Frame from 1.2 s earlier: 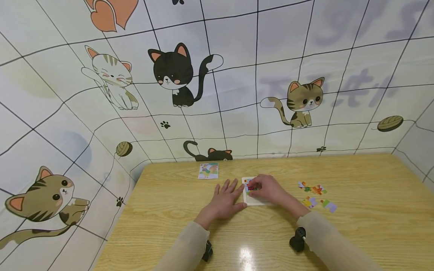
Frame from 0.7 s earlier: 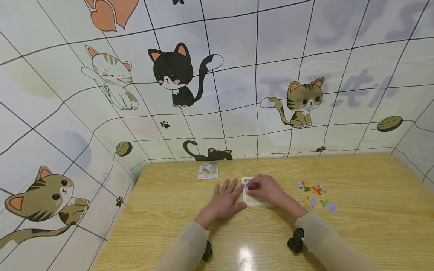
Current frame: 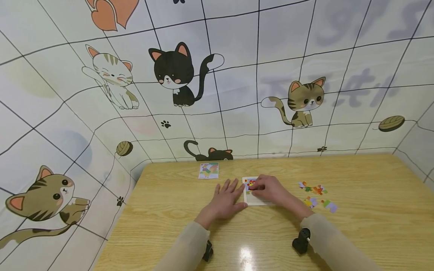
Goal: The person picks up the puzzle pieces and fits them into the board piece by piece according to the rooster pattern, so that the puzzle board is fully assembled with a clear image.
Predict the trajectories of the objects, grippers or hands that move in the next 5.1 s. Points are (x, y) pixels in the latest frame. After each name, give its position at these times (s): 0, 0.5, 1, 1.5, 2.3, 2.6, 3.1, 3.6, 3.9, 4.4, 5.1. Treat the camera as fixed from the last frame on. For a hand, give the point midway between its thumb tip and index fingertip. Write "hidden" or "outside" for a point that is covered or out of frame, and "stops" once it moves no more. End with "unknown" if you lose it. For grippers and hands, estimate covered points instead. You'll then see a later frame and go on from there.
green, red and blue puzzle piece: (305, 187) (305, 187) (305, 187) (305, 187) (303, 186) (303, 186) (302, 185) (303, 186) (302, 185) (279, 184) (263, 186)
right hand: (254, 191) (259, 187) (297, 174) (311, 183) (305, 186) (304, 186) (303, 186) (305, 186) (305, 186) (283, 184) (265, 183)

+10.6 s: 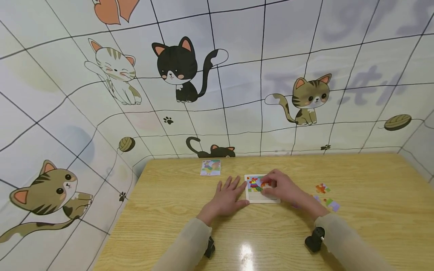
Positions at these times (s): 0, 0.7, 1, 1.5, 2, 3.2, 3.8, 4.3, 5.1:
orange puzzle piece: (323, 188) (323, 188) (323, 188) (322, 187) (320, 187) (322, 185) (302, 183) (282, 183) (269, 186)
right hand: (264, 186) (302, 180) (317, 180) (324, 185) (320, 188) (322, 189) (301, 182) (284, 181) (271, 185)

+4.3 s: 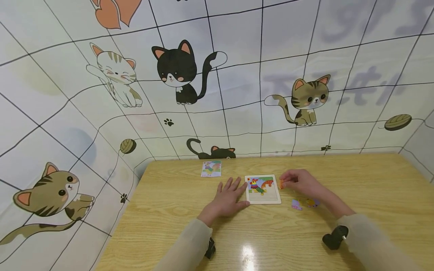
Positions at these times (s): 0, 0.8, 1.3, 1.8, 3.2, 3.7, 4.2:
orange puzzle piece: (282, 184) (269, 187) stops
right hand: (284, 182) (271, 186) (270, 187) (269, 187) (270, 188) stops

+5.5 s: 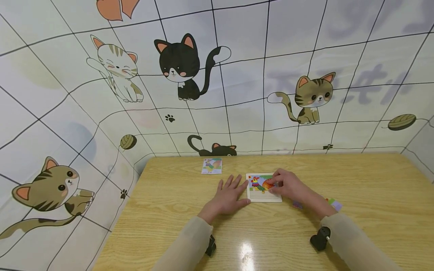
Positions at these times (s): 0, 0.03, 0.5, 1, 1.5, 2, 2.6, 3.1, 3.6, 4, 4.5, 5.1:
lavender and yellow puzzle piece: (298, 203) (298, 203) (298, 203) (298, 203) (298, 203) (298, 203) (298, 203) (298, 203) (298, 202) (299, 202) (301, 201) (292, 196)
right hand: (271, 188) (271, 188) (272, 187) (272, 187) (274, 186) (275, 185) (297, 187) (303, 200) (301, 201) (302, 201) (301, 202) (294, 193)

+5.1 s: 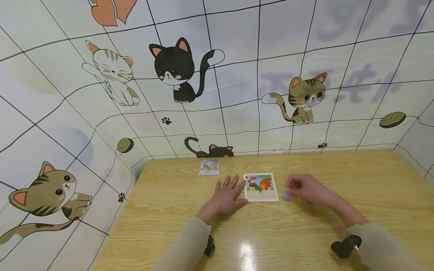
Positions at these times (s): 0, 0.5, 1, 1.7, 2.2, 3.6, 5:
lavender and yellow puzzle piece: (288, 195) (265, 190) (256, 191) (252, 193) stops
right hand: (290, 191) (267, 187) (258, 189) (253, 190) (253, 192) (254, 193) (299, 189)

